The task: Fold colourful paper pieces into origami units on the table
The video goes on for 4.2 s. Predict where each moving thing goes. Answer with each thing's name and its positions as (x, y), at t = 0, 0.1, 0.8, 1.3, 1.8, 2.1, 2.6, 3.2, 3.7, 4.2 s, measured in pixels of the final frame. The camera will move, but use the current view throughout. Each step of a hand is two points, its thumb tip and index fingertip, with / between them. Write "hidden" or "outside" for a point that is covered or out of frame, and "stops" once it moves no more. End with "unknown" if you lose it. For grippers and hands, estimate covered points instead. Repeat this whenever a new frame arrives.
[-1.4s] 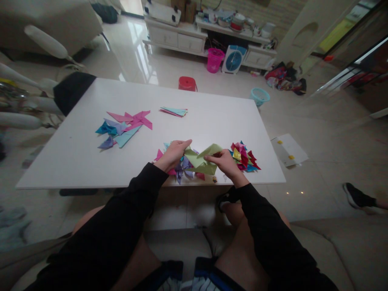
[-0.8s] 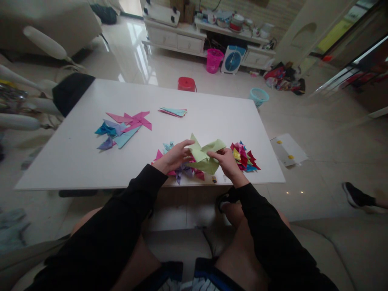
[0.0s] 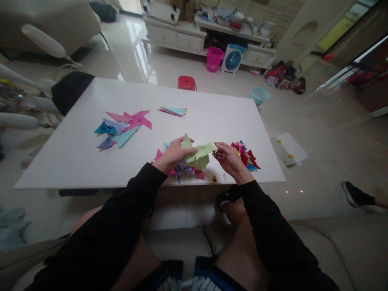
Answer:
light green origami pinwheel: (198, 154) (198, 154) (195, 158) (193, 157) (197, 156) (198, 155) (196, 144) stops
left hand: (199, 151)/(194, 143) (198, 151)/(194, 143) (197, 152)/(193, 144) (195, 151)/(191, 143) (198, 150)/(193, 142) (200, 151)/(194, 142) (194, 142)/(187, 135) (195, 144)/(195, 138) (197, 149)/(195, 138) (194, 147)/(191, 135)
right hand: (216, 144)/(215, 145) (215, 146)/(214, 145) (216, 149)/(214, 149) (224, 146)/(224, 143) (213, 145)/(214, 149) (216, 147)/(215, 149) (214, 144)/(209, 149) (208, 151)/(208, 153) (208, 152)/(209, 152) (211, 147)/(211, 151)

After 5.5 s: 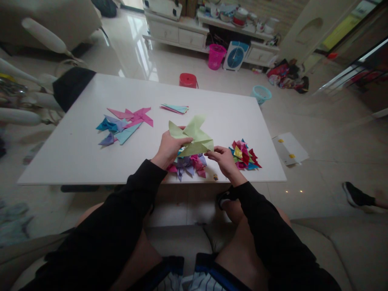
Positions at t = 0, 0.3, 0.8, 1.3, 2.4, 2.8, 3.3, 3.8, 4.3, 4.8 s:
light green origami pinwheel: (194, 139) (195, 140) (194, 139) (193, 137) (206, 150) (225, 139) (237, 114) (226, 119) stops
left hand: (193, 140)/(188, 129) (193, 141)/(188, 130) (193, 140)/(188, 129) (193, 140)/(188, 129) (206, 152)/(200, 139) (193, 139)/(192, 132) (187, 140)/(186, 133) (182, 140)/(183, 134) (165, 133)/(168, 128) (144, 125)/(146, 120)
right hand: (207, 153)/(208, 153) (209, 154)/(208, 153) (209, 154)/(208, 153) (212, 151)/(210, 146) (207, 150)/(209, 150) (227, 138)/(232, 141) (236, 115)/(239, 115) (238, 120)/(243, 117) (159, 122)/(158, 119) unknown

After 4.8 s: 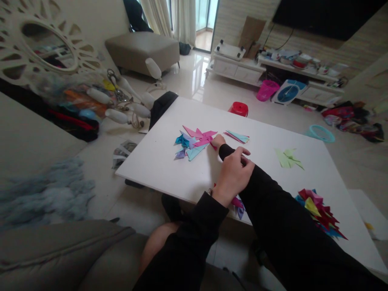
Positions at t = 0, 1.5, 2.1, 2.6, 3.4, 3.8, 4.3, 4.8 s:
left hand: (249, 162)/(251, 157) (303, 192)/(290, 186) (296, 194)/(283, 186) (294, 195)/(281, 190) (291, 197)/(284, 195) (293, 198)/(286, 196) (291, 194)/(280, 192) (295, 197)/(285, 194)

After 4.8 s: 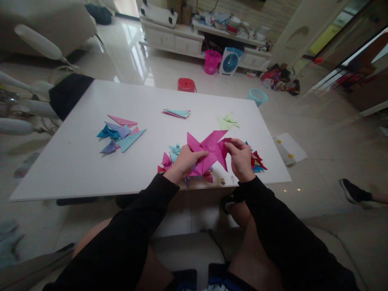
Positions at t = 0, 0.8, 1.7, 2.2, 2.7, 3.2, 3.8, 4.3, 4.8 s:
magenta origami pinwheel: (208, 151) (208, 151) (204, 149) (205, 148) (209, 151) (212, 150) (215, 147) stops
right hand: (224, 143)/(225, 141) (226, 144)/(221, 140) (213, 151)/(209, 150) (211, 153)/(205, 150) (215, 152)/(217, 151) (214, 153)/(216, 152) (213, 151)/(224, 159) (213, 151)/(222, 158) (214, 151)/(217, 154)

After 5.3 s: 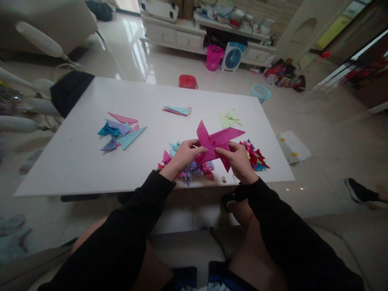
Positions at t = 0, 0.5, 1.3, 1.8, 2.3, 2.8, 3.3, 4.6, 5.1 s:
magenta origami pinwheel: (215, 145) (212, 147) (207, 149) (206, 149) (206, 149) (207, 149) (207, 149) (208, 150) (205, 149)
left hand: (207, 149)/(207, 147) (210, 150)/(209, 151) (209, 152)/(204, 153) (209, 153)/(203, 153) (209, 154)/(204, 153) (209, 153)/(205, 153) (209, 153)/(203, 153) (209, 154)/(203, 156) (208, 155)/(204, 158)
right hand: (215, 149)/(218, 151) (215, 149)/(218, 153) (232, 135)/(236, 136) (235, 135)/(237, 138) (236, 135)/(237, 139) (236, 134)/(235, 138) (241, 134)/(239, 137) unknown

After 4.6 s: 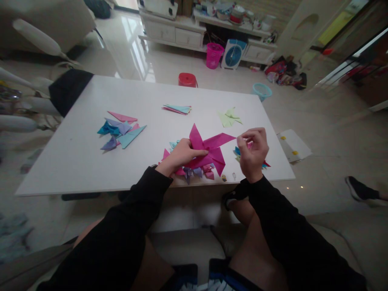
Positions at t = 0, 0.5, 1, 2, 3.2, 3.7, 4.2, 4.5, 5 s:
magenta origami pinwheel: (207, 149) (204, 147) (205, 146) (206, 146) (220, 140) (226, 124) (229, 116) (224, 117) (224, 117)
left hand: (209, 153)/(202, 154) (208, 154)/(204, 157) (207, 153)/(204, 156) (208, 147)/(204, 149) (206, 146)/(198, 134) (201, 145)/(197, 137) (202, 146)/(200, 140) (198, 142)/(200, 140) (179, 133)/(182, 130)

